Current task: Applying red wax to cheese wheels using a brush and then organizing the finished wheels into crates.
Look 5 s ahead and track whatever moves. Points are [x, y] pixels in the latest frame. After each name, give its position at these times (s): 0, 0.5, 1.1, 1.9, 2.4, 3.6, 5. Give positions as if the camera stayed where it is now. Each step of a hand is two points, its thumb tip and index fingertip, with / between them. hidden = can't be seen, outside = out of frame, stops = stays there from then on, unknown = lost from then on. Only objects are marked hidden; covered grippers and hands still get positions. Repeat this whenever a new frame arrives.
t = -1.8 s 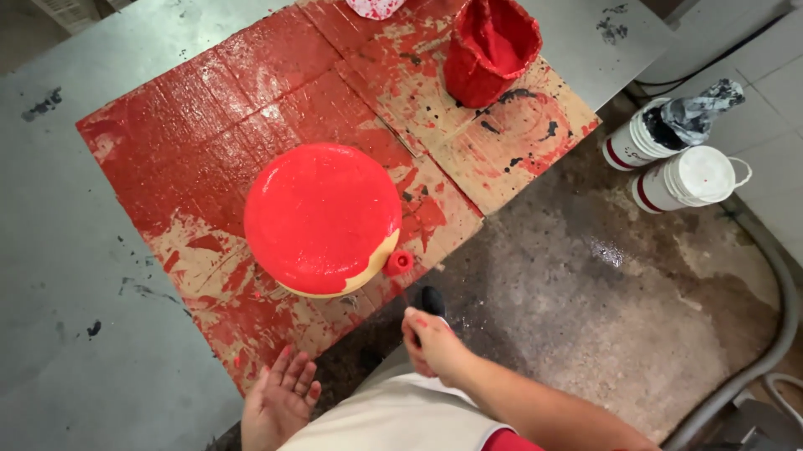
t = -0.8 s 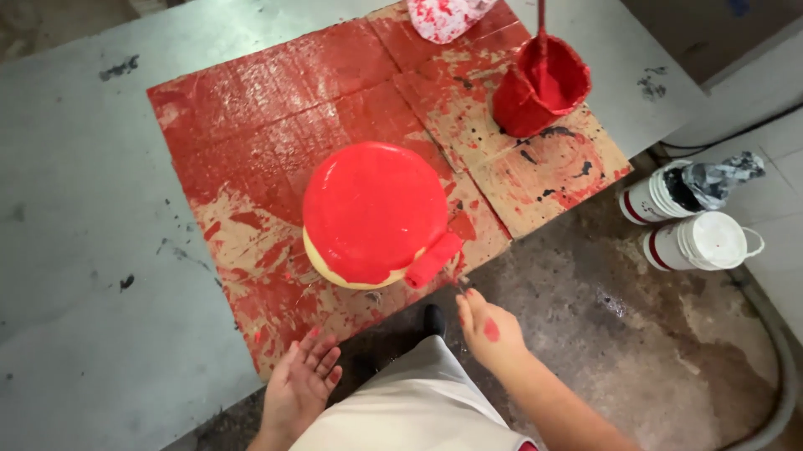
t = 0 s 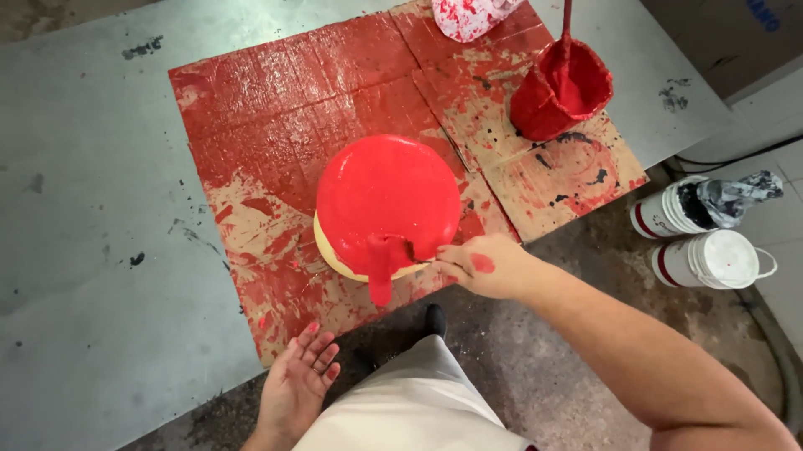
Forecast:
small red paint roller: [386, 264] [413, 265] [480, 241] [391, 279] [391, 280] [455, 254] [421, 213]
left hand: [294, 340]/[316, 325] [291, 343]/[313, 329] [288, 353]/[308, 337] [277, 359]/[300, 340] [287, 351]/[309, 334] [344, 336]/[354, 320] [355, 334]/[363, 320]
right hand: [442, 264]/[444, 264] [462, 269]/[466, 256] [518, 273]/[516, 277] [433, 302]/[447, 320] [441, 297]/[460, 311] [497, 259]/[509, 266] [485, 209]/[456, 195]

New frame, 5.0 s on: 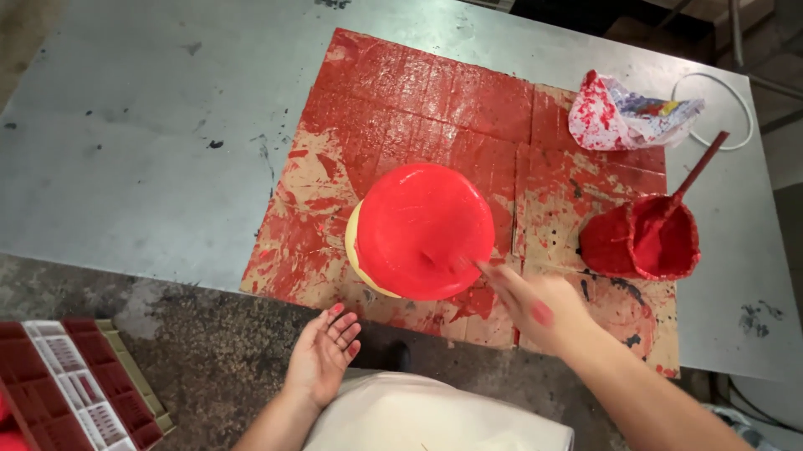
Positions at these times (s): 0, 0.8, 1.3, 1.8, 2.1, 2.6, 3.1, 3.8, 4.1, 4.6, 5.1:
small red paint roller: [445, 254] [443, 172] [526, 285] [369, 319] [394, 308] [497, 291] [470, 158] [274, 202] [291, 226] [407, 144] [493, 291]
left hand: [324, 313]/[339, 308] [332, 312]/[346, 308] [297, 302]/[313, 300] [247, 295]/[267, 293] [240, 289]/[263, 288] [281, 279]/[299, 280] [280, 296]/[300, 292] [261, 315]/[279, 304] [258, 312]/[275, 301] [262, 304]/[283, 295] [292, 270]/[309, 270]
right hand: [501, 288]/[484, 260] [482, 226]/[468, 207] [529, 349]/[531, 341] [390, 368]/[384, 365] [408, 338]/[402, 364] [490, 315]/[474, 337] [497, 179]/[506, 200] [327, 166]/[324, 180] [314, 196]/[331, 200] [432, 143]/[453, 152] [507, 315]/[490, 335]

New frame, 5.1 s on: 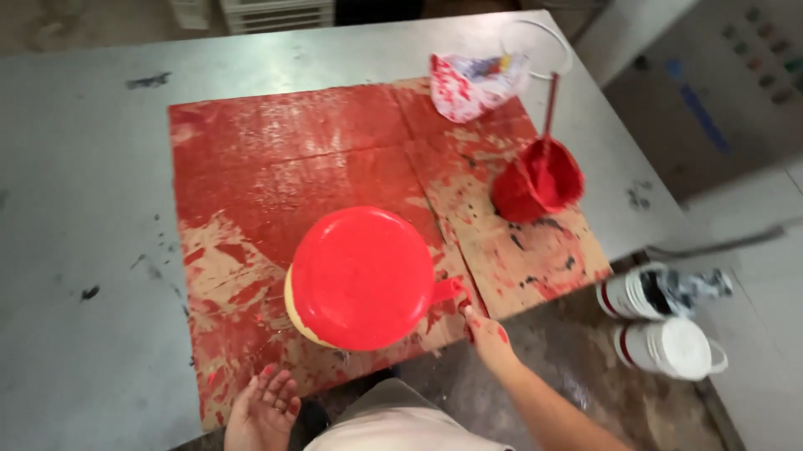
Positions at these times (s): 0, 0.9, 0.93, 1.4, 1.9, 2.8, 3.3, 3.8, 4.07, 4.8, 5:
red waxed cheese wheel: [363, 278] [363, 278] [363, 278] [363, 278] [363, 278] [367, 279] [371, 291] [343, 363] outside outside outside
small red paint roller: [450, 292] [543, 207] [544, 207] [542, 214] [539, 215] [532, 219] [532, 219] hidden hidden hidden hidden
left hand: [254, 380]/[272, 368] [286, 386]/[301, 370] [289, 384]/[303, 368] [292, 364]/[303, 346] [278, 326]/[293, 315] [257, 266]/[310, 274] [264, 284]/[305, 292] [213, 423]/[277, 396] outside outside outside
right hand: [472, 304]/[467, 329] [533, 237]/[516, 248] [533, 236]/[516, 247] [530, 236]/[520, 267] unknown

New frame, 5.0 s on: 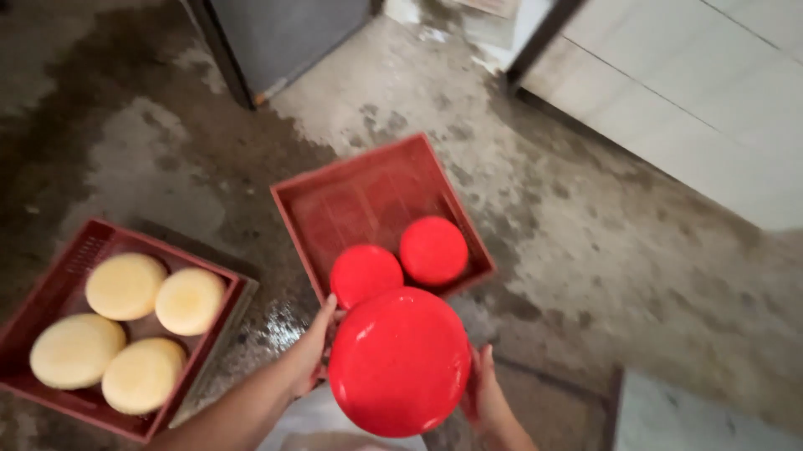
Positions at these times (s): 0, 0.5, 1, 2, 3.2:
red waxed cheese wheel: [399, 362] [366, 214] [347, 203] [330, 200] [330, 200]
left hand: [330, 289]/[360, 310] [314, 198]/[332, 206] [305, 181]/[312, 188] [303, 179]/[288, 189] [135, 442]/[131, 448]
right hand: [487, 341]/[445, 331] [416, 186]/[396, 200] [386, 187]/[377, 195] [410, 207]/[411, 217] [307, 343]/[316, 346]

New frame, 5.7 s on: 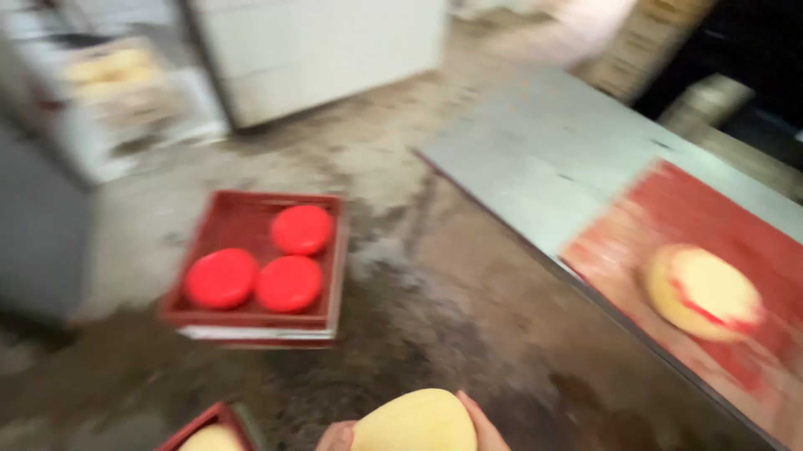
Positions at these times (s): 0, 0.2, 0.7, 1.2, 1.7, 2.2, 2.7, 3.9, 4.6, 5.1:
unwaxed yellow cheese wheel: [414, 426] [499, 436] [705, 387] [751, 310] [754, 257] [738, 267] [779, 257] [736, 266] [766, 263] [784, 255]
left hand: [350, 425]/[380, 434] [466, 425]/[466, 414] [661, 316]/[657, 308] [730, 246]/[723, 249] [727, 220]/[721, 216] [763, 299]/[758, 277] [800, 249]/[784, 213] outside [771, 244]/[748, 214] [791, 280]/outside
right hand: [458, 394]/[434, 404] [540, 417]/[516, 433] [766, 395]/[714, 379] outside/[794, 326] outside outside/[802, 279] outside outside/[799, 285] [799, 294]/outside outside

